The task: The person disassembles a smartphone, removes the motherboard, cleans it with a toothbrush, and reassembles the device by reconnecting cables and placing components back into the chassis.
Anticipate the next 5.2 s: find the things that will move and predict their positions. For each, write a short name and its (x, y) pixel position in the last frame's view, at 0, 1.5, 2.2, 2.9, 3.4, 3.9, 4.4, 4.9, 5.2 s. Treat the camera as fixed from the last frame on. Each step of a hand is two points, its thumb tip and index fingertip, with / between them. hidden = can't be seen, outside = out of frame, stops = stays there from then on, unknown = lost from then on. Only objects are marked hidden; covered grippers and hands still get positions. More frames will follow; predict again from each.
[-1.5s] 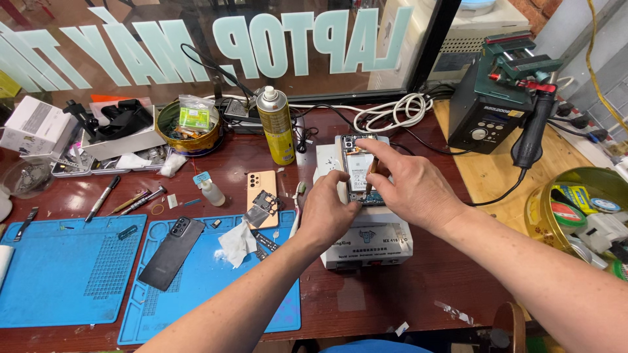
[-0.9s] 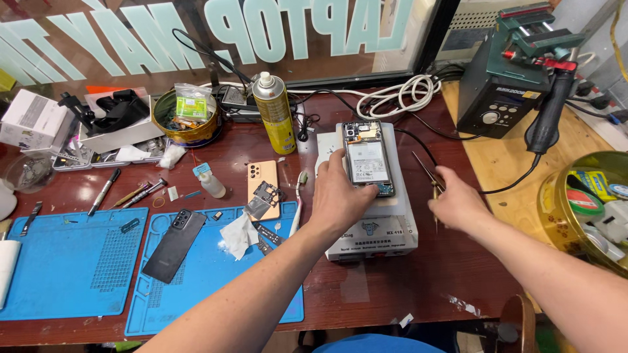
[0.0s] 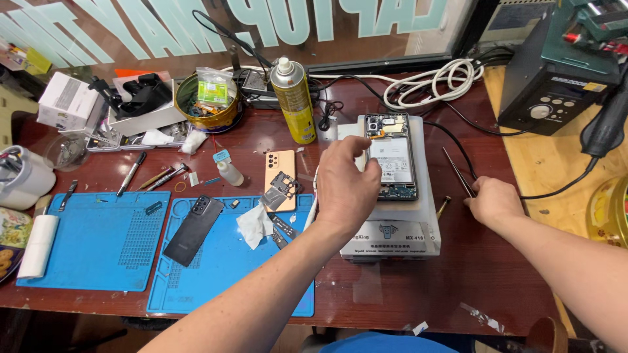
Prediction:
metal tweezers: (458, 173) (460, 206) (456, 209) (451, 214) stops
left hand: (371, 161)/(366, 144) (372, 182)/(368, 186) (364, 182)/(365, 179) (275, 208)/(278, 211) (277, 235)/(289, 218) (280, 225)/(283, 223) (299, 247)/(296, 241) (305, 244)/(300, 242) (303, 240)/(306, 234)
right hand: (464, 202)/(476, 189) (461, 237)/(464, 232) (421, 196)/(416, 188) (368, 192)/(362, 183) (348, 197)/(344, 192) (365, 189)/(361, 184) (339, 210)/(335, 207) (313, 233)/(311, 224) (312, 238)/(310, 232)

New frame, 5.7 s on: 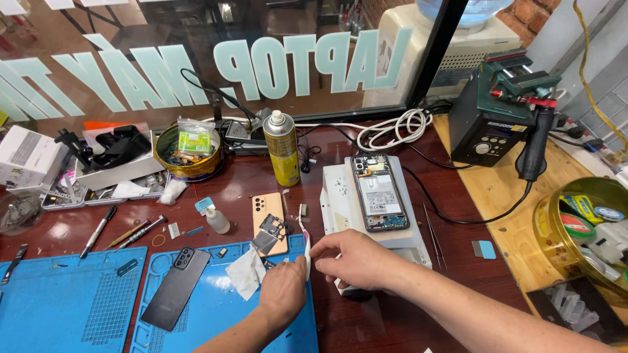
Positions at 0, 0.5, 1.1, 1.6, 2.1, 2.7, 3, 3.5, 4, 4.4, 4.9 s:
long black flex cable: hidden (314, 194) (417, 208) (399, 198) (405, 190) (405, 185) stops
left hand: (296, 282)/(299, 274) (323, 225)/(325, 209) (383, 201)/(374, 207) (385, 197)/(386, 201) (388, 192)/(388, 188) (386, 187)/(390, 189) (386, 185)/(389, 190) (389, 194)/(385, 189) stops
right hand: (318, 266)/(311, 261) (335, 194)/(324, 216) (397, 210)/(385, 214) (417, 191)/(412, 191) (400, 179)/(393, 168) (398, 179)/(386, 172) (396, 181)/(385, 173) (395, 182)/(385, 173) (396, 181)/(388, 175) stops

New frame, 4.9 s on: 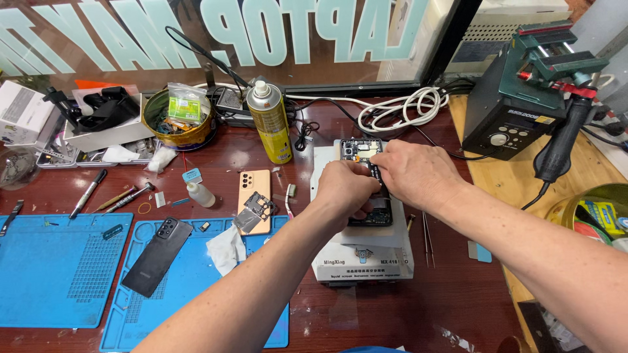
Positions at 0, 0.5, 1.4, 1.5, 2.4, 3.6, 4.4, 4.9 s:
right hand: (383, 169)/(377, 165) (382, 165)/(373, 158) (384, 169)/(373, 163) (386, 167)/(375, 156) (384, 172)/(372, 161) (388, 174)/(381, 150) (384, 171)/(374, 161) (382, 170)/(375, 161)

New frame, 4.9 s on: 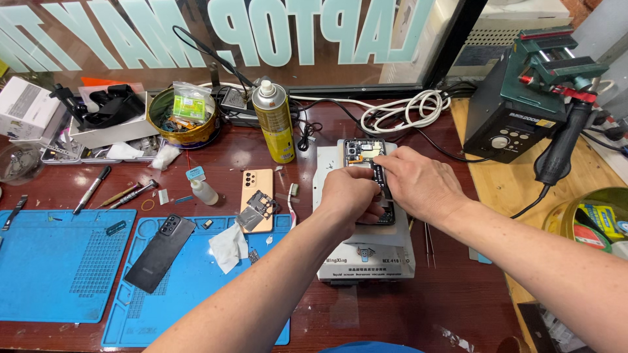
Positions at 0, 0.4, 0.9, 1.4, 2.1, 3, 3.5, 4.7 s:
left hand: (375, 190)/(375, 174) (375, 189)/(374, 175) (375, 189)/(374, 174) (374, 189)/(374, 174) (372, 213)/(372, 203) (377, 203)/(373, 203) (378, 201)/(373, 201) (370, 206)/(377, 202)
right hand: (386, 171)/(379, 162) (384, 172)/(380, 162) (391, 168)/(374, 155) (395, 168)/(380, 159) (396, 210)/(400, 197) (398, 214)/(394, 206) (399, 220)/(393, 211) (402, 219)/(393, 208)

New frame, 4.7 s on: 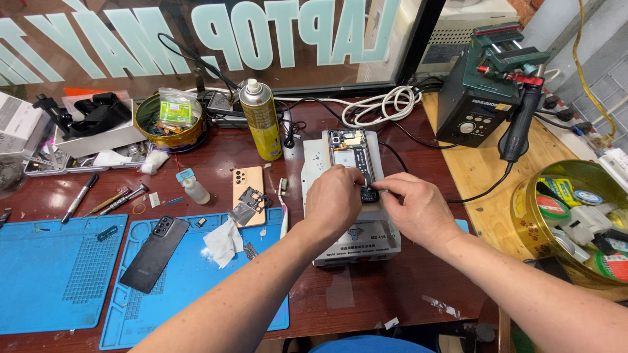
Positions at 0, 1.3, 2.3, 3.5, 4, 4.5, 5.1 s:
left hand: (355, 186)/(361, 183) (356, 190)/(361, 185) (341, 181)/(348, 173) (345, 194)/(342, 185) (355, 189)/(347, 181) stops
right hand: (384, 195)/(375, 186) (381, 196)/(375, 185) (379, 209)/(367, 186) (376, 213)/(369, 183) (379, 216)/(369, 192) (380, 213)/(368, 190) (377, 207)/(373, 181)

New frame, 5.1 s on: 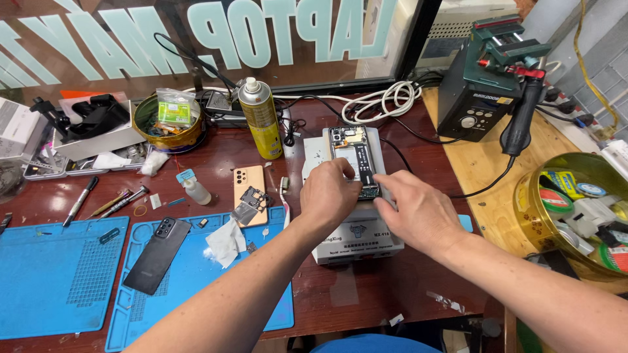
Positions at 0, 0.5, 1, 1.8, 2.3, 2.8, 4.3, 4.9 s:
opened smartphone with exposed battery: (354, 164) (354, 164) (356, 164) (354, 162) (361, 133) (372, 105) (388, 145) (400, 147)
long black flex cable: (364, 164) (364, 164) (366, 164) (363, 161) (376, 135) (387, 110) (406, 156) (417, 159)
left hand: (356, 185)/(348, 178) (359, 186)/(348, 178) (333, 178)/(335, 181) (343, 176)/(337, 184) (354, 129)/(356, 126) (365, 105)/(367, 100) (378, 117)/(384, 118) (391, 121)/(387, 117)
right hand: (380, 204)/(375, 177) (381, 205)/(378, 191) (377, 175)/(373, 177) (370, 169)/(364, 174) (391, 142)/(373, 142) (391, 121)/(374, 117) (403, 143)/(393, 125) (416, 139)/(402, 123)

